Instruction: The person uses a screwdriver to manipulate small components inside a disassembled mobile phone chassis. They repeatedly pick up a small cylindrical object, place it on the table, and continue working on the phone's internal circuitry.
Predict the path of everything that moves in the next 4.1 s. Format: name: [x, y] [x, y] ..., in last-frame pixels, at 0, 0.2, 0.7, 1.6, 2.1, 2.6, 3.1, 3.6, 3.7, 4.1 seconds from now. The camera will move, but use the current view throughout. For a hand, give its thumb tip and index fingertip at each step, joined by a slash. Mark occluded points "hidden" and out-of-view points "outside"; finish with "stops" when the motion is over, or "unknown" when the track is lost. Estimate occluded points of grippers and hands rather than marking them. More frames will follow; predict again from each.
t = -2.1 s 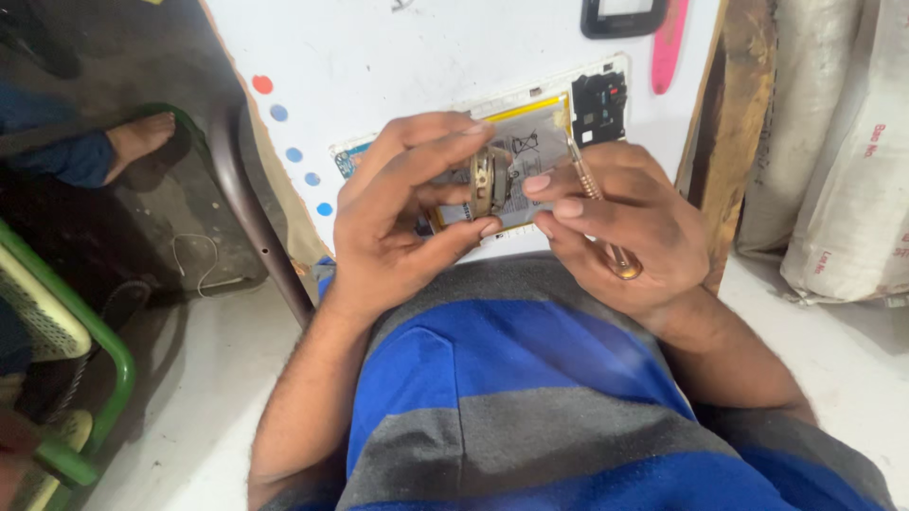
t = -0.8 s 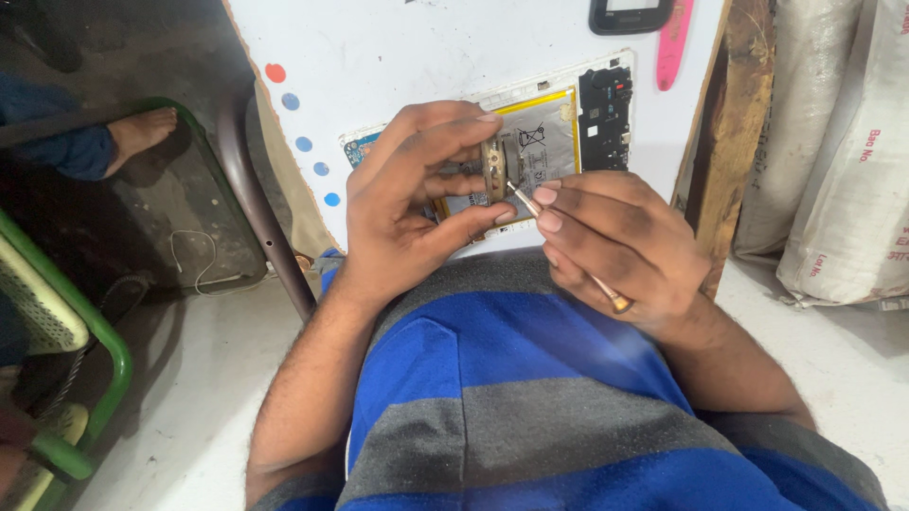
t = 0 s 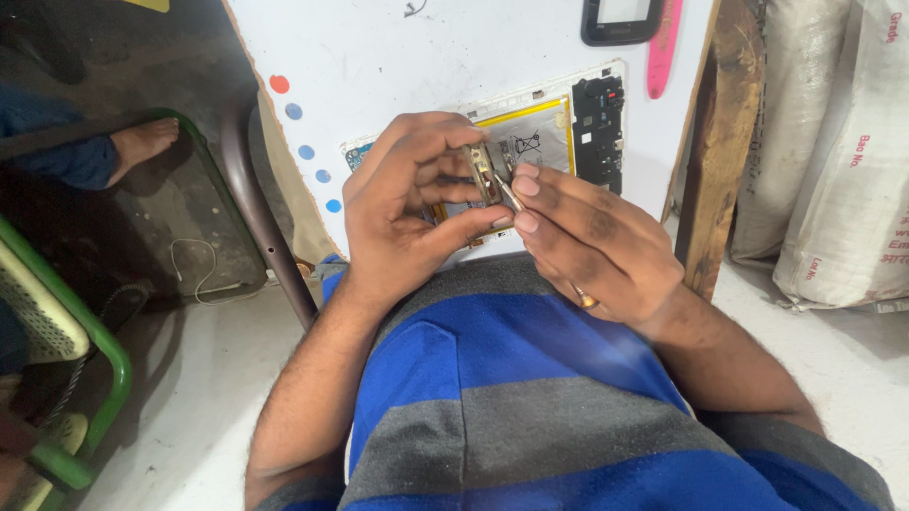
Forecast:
copper precision screwdriver: [543, 237] [541, 234] [585, 216] [588, 231] [620, 207] [622, 174] [655, 152] [656, 176] [655, 173] [672, 161]
round metal speaker magnet: [489, 172] [487, 168] [497, 174] [498, 182] [498, 181] [506, 188] [511, 180] outside outside outside
left hand: [507, 211]/[479, 132] [506, 204]/[475, 129] [514, 221]/[491, 140] [517, 214]/[497, 138] [516, 216]/[497, 138] [523, 225]/[509, 149] [532, 219]/[512, 137] [374, 47]/outside [373, 35]/outside [379, 60]/outside
right hand: [518, 225]/[521, 211] [519, 218]/[520, 203] [562, 213]/[561, 186] [567, 220]/[567, 202] [597, 229]/[587, 183] [537, 198]/[571, 177] [575, 175]/[602, 164] [586, 185]/[610, 176] [586, 188]/[610, 179] [599, 185]/[629, 164]

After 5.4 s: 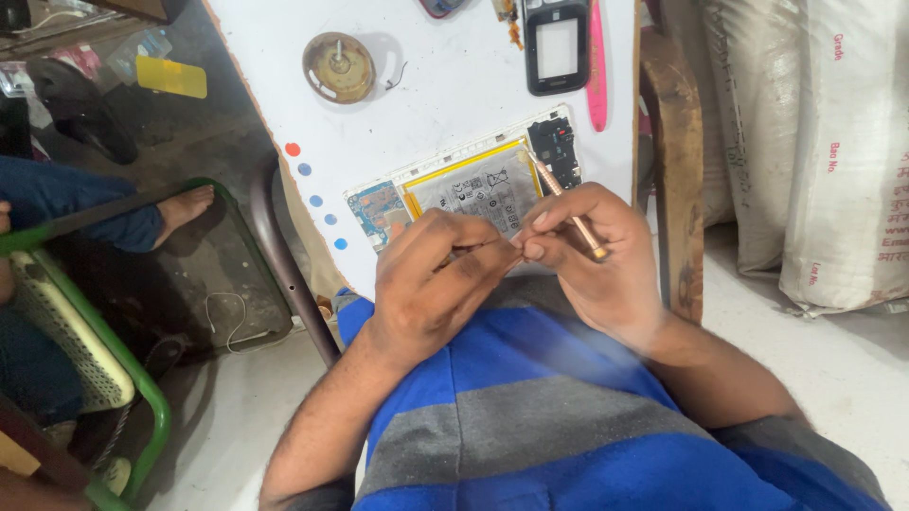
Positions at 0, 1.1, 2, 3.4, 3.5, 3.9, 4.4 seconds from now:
copper precision screwdriver: [565, 203] [587, 268] [607, 296] [592, 285] [590, 285] [583, 282] [585, 272]
left hand: [518, 262]/[508, 245] [460, 245]/[446, 238] [465, 280]/[414, 278] [463, 277]/[419, 288] [464, 274]/[418, 290] [459, 270]/[420, 283] [452, 265]/[420, 268]
right hand: [528, 247]/[545, 225] [569, 277]/[564, 248] [666, 289]/[578, 299] [577, 281]/[554, 264] [581, 291]/[590, 253] [573, 290]/[623, 235] [572, 266]/[602, 217]

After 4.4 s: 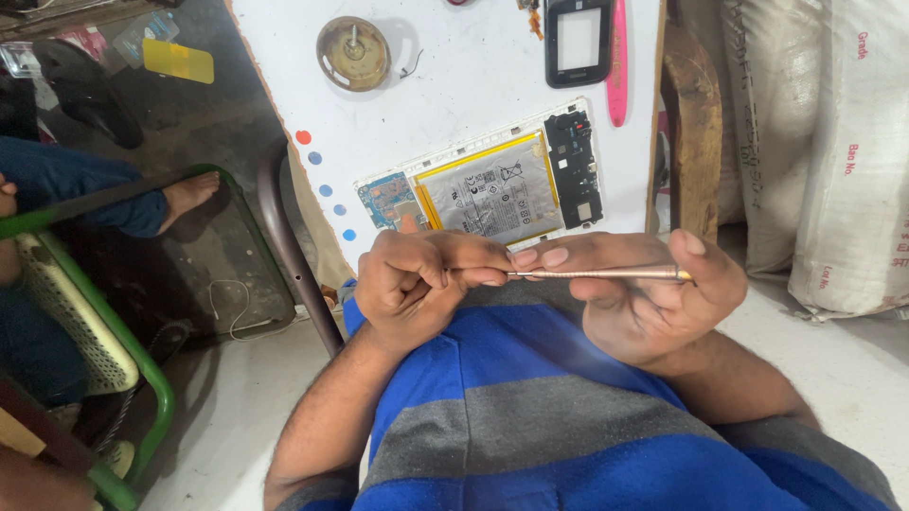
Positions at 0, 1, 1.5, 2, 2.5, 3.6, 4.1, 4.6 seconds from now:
copper precision screwdriver: [601, 274] [663, 187] [602, 214] [593, 214] [589, 215] [562, 226] stops
left hand: [464, 262]/[431, 265] [497, 213]/[490, 200] [493, 214]/[486, 199] [491, 213]/[481, 198] [488, 214]/[479, 202] [484, 219]/[471, 206] [483, 220]/[470, 209] [483, 223]/[467, 216]
right hand: [586, 267]/[623, 219] [650, 197]/[738, 153] [601, 213]/[645, 202] [594, 213]/[628, 213] [589, 214]/[620, 215] [563, 218]/[563, 235] [547, 212]/[552, 215] [551, 217]/[571, 225]

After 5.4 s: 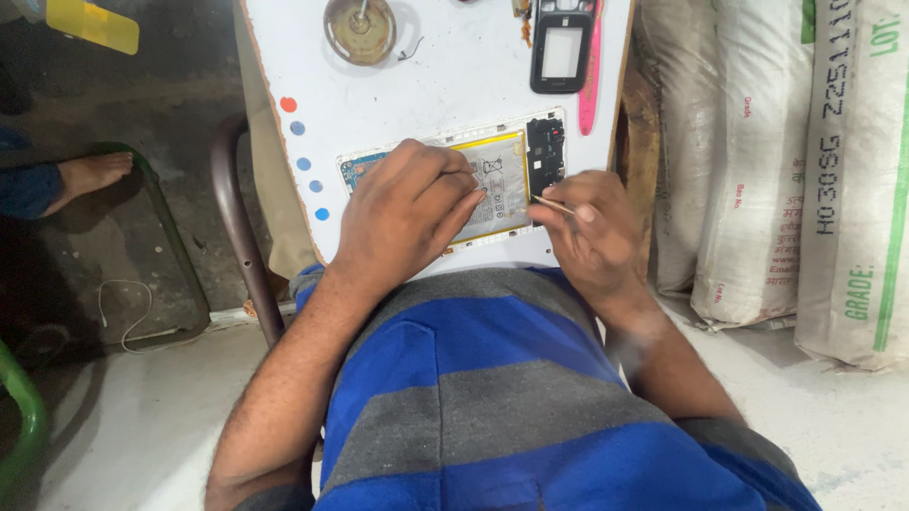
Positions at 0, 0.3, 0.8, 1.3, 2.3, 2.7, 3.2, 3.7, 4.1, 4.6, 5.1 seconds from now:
right hand: [528, 207]/[580, 205] [528, 208]/[546, 211] [545, 198]/[575, 194] [541, 203]/[578, 193] [543, 203]/[580, 206] [539, 209]/[561, 214] [542, 205]/[566, 203] [554, 205]/[579, 203] [548, 206]/[576, 191] [539, 208]/[572, 203] [567, 220]/[559, 210]

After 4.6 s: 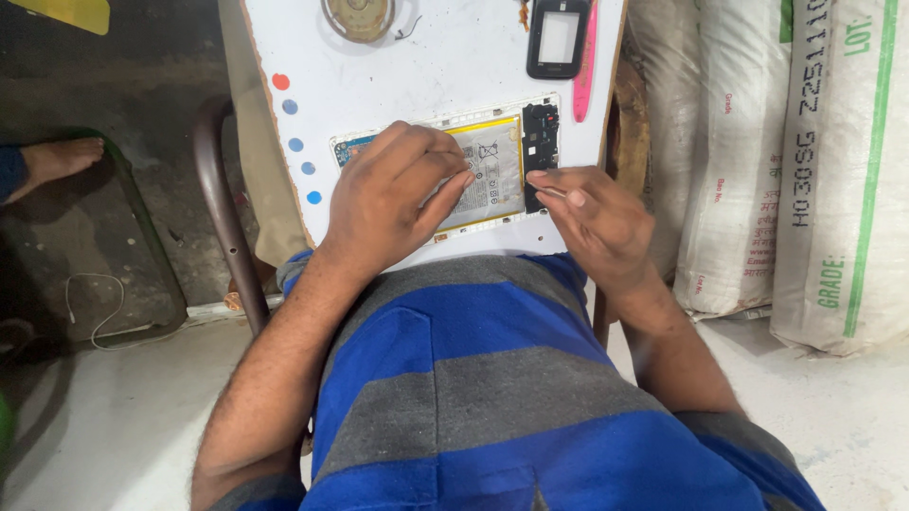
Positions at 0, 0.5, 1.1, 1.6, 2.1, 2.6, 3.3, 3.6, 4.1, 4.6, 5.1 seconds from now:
copper precision screwdriver: [555, 192] [552, 195] [540, 194] [535, 193] [537, 191] [570, 192] [738, 141] [621, 204] [601, 234] [677, 163] [676, 159]
left hand: [469, 179]/[458, 167] [465, 179]/[454, 168] [465, 183]/[450, 176] [464, 186]/[448, 181] [466, 186]/[449, 182] [462, 187]/[448, 178] [303, 174]/[294, 189] [224, 160]/[184, 122] [242, 176]/[180, 127] [237, 279]/[216, 270] [246, 275]/[232, 268]
right hand: [535, 197]/[575, 186] [565, 207]/[559, 195] [567, 210]/[558, 201] [583, 215]/[549, 187] [573, 213]/[550, 190] [587, 218]/[575, 200] [745, 153]/[730, 138] [593, 229]/[583, 211] [583, 249]/[566, 251] [630, 180]/[647, 144] [630, 171]/[643, 139]

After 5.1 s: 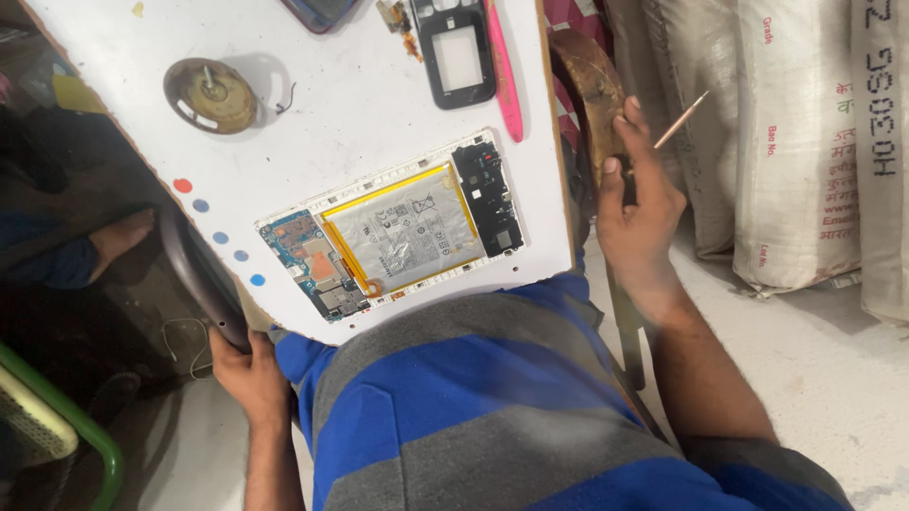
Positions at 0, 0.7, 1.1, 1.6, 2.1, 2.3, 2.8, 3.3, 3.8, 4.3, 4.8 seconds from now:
copper precision screwdriver: [668, 135] [667, 135] [667, 133] [667, 131] [740, 153] [656, 174] [529, 262] [484, 318] [466, 251] [428, 249] [446, 222]
round metal speaker magnet: [210, 97] [210, 97] [210, 97] [210, 97] [210, 97] [210, 97] [210, 97] [210, 97] [251, 209] [319, 246] [367, 253]
left hand: [254, 322]/[244, 316] [252, 322]/[244, 316] [253, 321]/[247, 316] [256, 319]/[248, 316] [266, 323]/[260, 324] [262, 318]/[244, 314] [251, 246]/[163, 224] [258, 147]/[151, 70] [250, 261]/[199, 177] [295, 294]/[281, 214] [359, 292]/[332, 228]
right hand: [611, 159]/[621, 118] [614, 158]/[619, 116] [614, 159]/[619, 117] [611, 153]/[620, 115] [754, 231]/[744, 136] [716, 241]/[674, 182] [525, 270]/[523, 241] [462, 323]/[463, 308] [458, 270]/[454, 245] [422, 275]/[407, 242] [412, 255]/[418, 234]

